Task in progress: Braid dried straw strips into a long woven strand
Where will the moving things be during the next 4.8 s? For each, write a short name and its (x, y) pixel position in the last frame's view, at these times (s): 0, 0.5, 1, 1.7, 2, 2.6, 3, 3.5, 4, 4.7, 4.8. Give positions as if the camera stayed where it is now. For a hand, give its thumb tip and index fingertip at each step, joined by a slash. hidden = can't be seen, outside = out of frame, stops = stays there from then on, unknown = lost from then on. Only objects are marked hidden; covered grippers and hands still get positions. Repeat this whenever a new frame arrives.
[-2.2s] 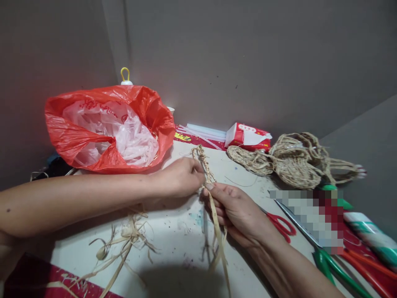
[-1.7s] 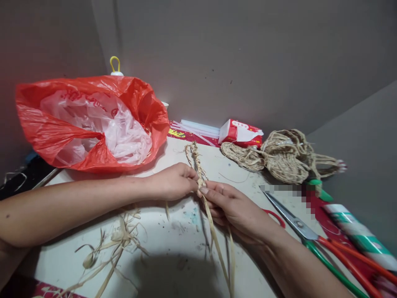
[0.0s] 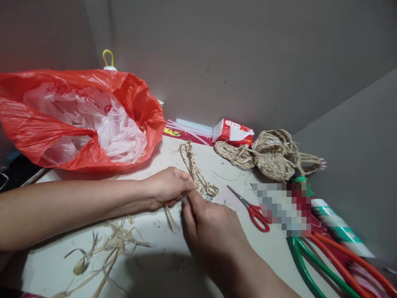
left hand: (198, 187)/(191, 192) (201, 181)/(192, 189) (206, 182)/(196, 193) (200, 186)/(189, 193) (194, 196)/(188, 202) (198, 176)/(200, 174) (197, 187)/(196, 189) (195, 186)/(190, 195) (200, 187)/(189, 195) (203, 188)/(191, 195) (205, 188)/(194, 196)
right hand: (187, 202)/(185, 207) (220, 171)/(218, 187) (197, 182)/(201, 199) (195, 186)/(207, 201) (194, 186)/(209, 206) (199, 179)/(204, 194) (195, 180)/(199, 196) (193, 191)/(194, 204) (199, 191)/(206, 207) (189, 204)/(184, 208) (186, 212)/(180, 211)

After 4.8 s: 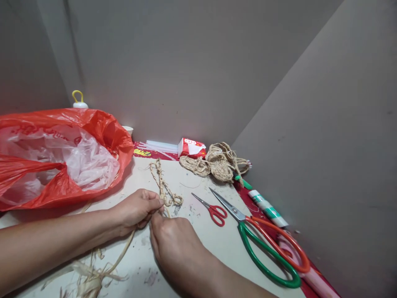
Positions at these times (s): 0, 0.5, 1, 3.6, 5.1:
large woven straw sandal: (221, 169) (221, 169) (221, 169) hidden (208, 189)
right hand: (158, 227)/(154, 227) (186, 183)/(185, 191) (237, 181)/(235, 175) unknown

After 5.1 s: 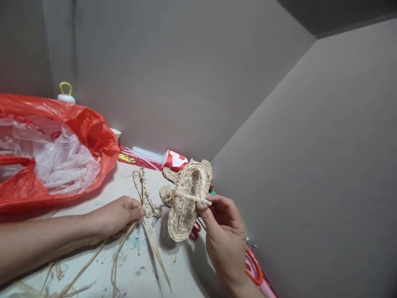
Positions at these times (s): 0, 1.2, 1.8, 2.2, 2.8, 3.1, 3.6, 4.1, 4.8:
large woven straw sandal: (187, 201) (171, 218) (199, 221) (203, 219) (209, 216) (209, 216) (210, 214) (208, 214) (187, 208)
right hand: (201, 205)/(207, 198) (186, 214)/(183, 212) (193, 204)/(181, 213) unknown

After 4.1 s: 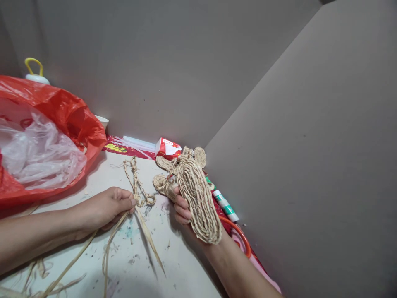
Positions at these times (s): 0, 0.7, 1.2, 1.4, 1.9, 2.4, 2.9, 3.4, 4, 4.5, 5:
large woven straw sandal: (198, 201) (176, 196) (178, 192) (177, 192) (175, 193) (174, 194) (182, 186) (221, 170) (209, 199) stops
woven straw sandal with loose cord: (183, 168) (183, 168) (183, 168) (183, 168) (183, 168) (183, 168) (183, 168) (183, 168) (183, 168) (192, 163) (199, 166)
right hand: (190, 187)/(176, 192) (182, 189)/(185, 184) (186, 189)/(189, 184) (185, 190)/(188, 185) (184, 190)/(182, 182) (181, 187)/(179, 182) (187, 182)/(186, 173) (220, 173)/(224, 172) (215, 172)/(218, 168) (195, 170)/(196, 173) (203, 172)/(205, 174)

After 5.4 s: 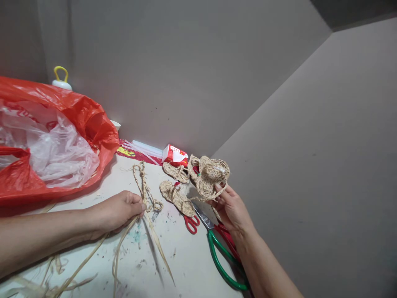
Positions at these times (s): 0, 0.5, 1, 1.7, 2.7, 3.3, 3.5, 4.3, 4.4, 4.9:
woven straw sandal with loose cord: (212, 178) (211, 182) (211, 184) (204, 178) (220, 171) (220, 171) (220, 171) hidden hidden hidden
small straw sandal with red trim: (177, 199) (177, 199) (177, 199) (177, 199) (177, 199) (176, 199) (184, 196) (195, 173) stops
left hand: (150, 207)/(140, 216) (150, 208)/(139, 216) (150, 207)/(139, 216) (151, 206)/(138, 216) (151, 207)/(137, 215) (152, 205)/(136, 213) (150, 208)/(136, 215) (147, 207)/(131, 213) (148, 206)/(131, 213) (148, 207)/(135, 214)
right hand: (214, 184)/(213, 181) (214, 187)/(219, 174) (210, 193)/(214, 180) (197, 191)/(201, 180) unknown

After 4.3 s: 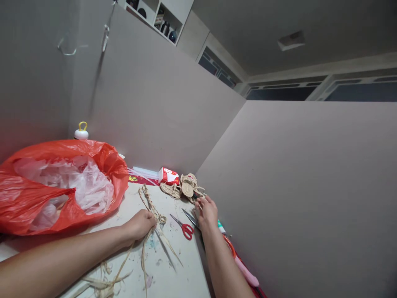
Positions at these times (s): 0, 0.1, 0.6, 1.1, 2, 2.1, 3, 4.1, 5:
left hand: (162, 219)/(151, 226) (163, 219)/(151, 226) (164, 219)/(155, 225) (164, 219)/(156, 225) (161, 219)/(155, 226) (161, 219)/(154, 226) (166, 216)/(158, 225) stops
right hand: (198, 193)/(197, 191) (190, 197)/(191, 195) (177, 203)/(174, 208) (172, 208)/(172, 209) (172, 209)/(173, 215) unknown

